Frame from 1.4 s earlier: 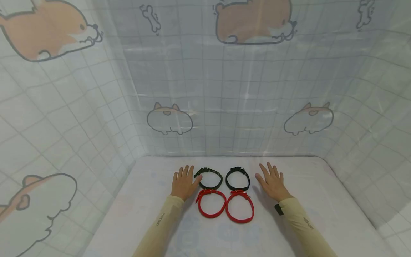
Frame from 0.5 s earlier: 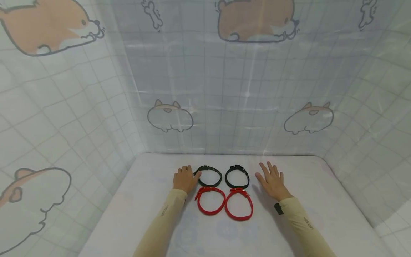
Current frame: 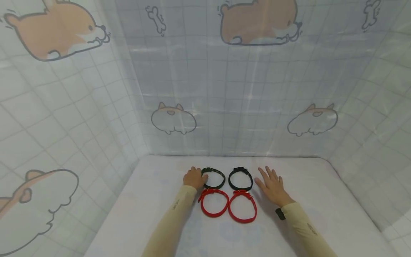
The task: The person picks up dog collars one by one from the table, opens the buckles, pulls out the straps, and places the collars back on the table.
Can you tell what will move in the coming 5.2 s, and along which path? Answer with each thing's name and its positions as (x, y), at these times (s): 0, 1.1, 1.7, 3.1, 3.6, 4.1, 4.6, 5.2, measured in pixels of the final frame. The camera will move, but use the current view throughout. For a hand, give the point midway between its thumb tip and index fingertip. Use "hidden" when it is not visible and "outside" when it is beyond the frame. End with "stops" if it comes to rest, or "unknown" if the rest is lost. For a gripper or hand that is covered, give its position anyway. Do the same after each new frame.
dark green dog collar: (213, 178) (215, 176) (227, 190) stops
left hand: (197, 177) (204, 166) (221, 179) (226, 185) (227, 186) (224, 185) (229, 187) (226, 188)
right hand: (253, 175) (235, 174) (227, 178) (228, 186) stops

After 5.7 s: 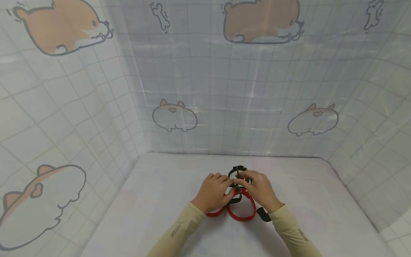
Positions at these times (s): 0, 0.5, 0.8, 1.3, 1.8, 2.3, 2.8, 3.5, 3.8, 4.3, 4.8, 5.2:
dark green dog collar: (234, 191) (234, 189) (234, 189) (239, 191) (238, 190) (238, 191) (238, 193) (240, 193) (239, 194) (239, 195) (238, 198) (236, 201)

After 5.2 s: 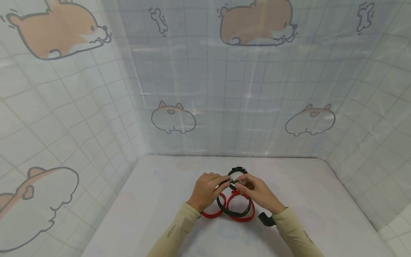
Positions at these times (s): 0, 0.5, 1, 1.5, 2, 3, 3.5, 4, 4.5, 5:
dark green dog collar: (234, 199) (232, 201) (228, 179) (229, 161) (228, 163) stops
black dog collar: (239, 176) (239, 176) (239, 176) (239, 176) (239, 176) (239, 176) (239, 176) (239, 176) (239, 171) (233, 168)
left hand: (225, 183) (218, 178) (208, 162) (200, 149) (196, 150) (182, 159) (184, 156) (191, 159) (200, 159) (217, 158)
right hand: (232, 186) (236, 184) (246, 164) (252, 148) (253, 152) (258, 162) (244, 169) (243, 174) (243, 168) (238, 164)

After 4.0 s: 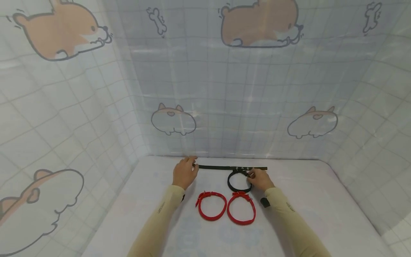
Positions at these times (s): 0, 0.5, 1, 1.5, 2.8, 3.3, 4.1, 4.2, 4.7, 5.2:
black dog collar: (240, 181) (239, 176) (233, 173) (228, 176) (226, 189) (226, 188) (226, 191) (225, 189) (225, 189) (228, 188)
left hand: (191, 162) (199, 162) (217, 162) (219, 164) (224, 181) (224, 180) (224, 183) (224, 183) (222, 183) (227, 184)
right hand: (243, 178) (244, 172) (238, 168) (234, 171) (224, 181) (227, 180) (227, 185) (228, 184) (230, 180) (229, 179)

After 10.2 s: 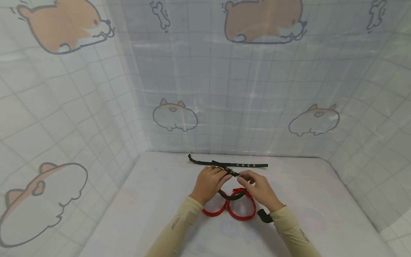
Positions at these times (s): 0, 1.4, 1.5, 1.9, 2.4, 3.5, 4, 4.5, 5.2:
black dog collar: (232, 183) (234, 190) (233, 190) (235, 192) (233, 194) (231, 196) (232, 196) (231, 198) (229, 192)
left hand: (224, 177) (224, 181) (225, 181) (225, 182) (224, 184) (222, 185) (223, 182) (223, 182) (214, 170)
right hand: (232, 179) (231, 180) (230, 181) (231, 182) (229, 185) (229, 185) (229, 184) (229, 185) (241, 174)

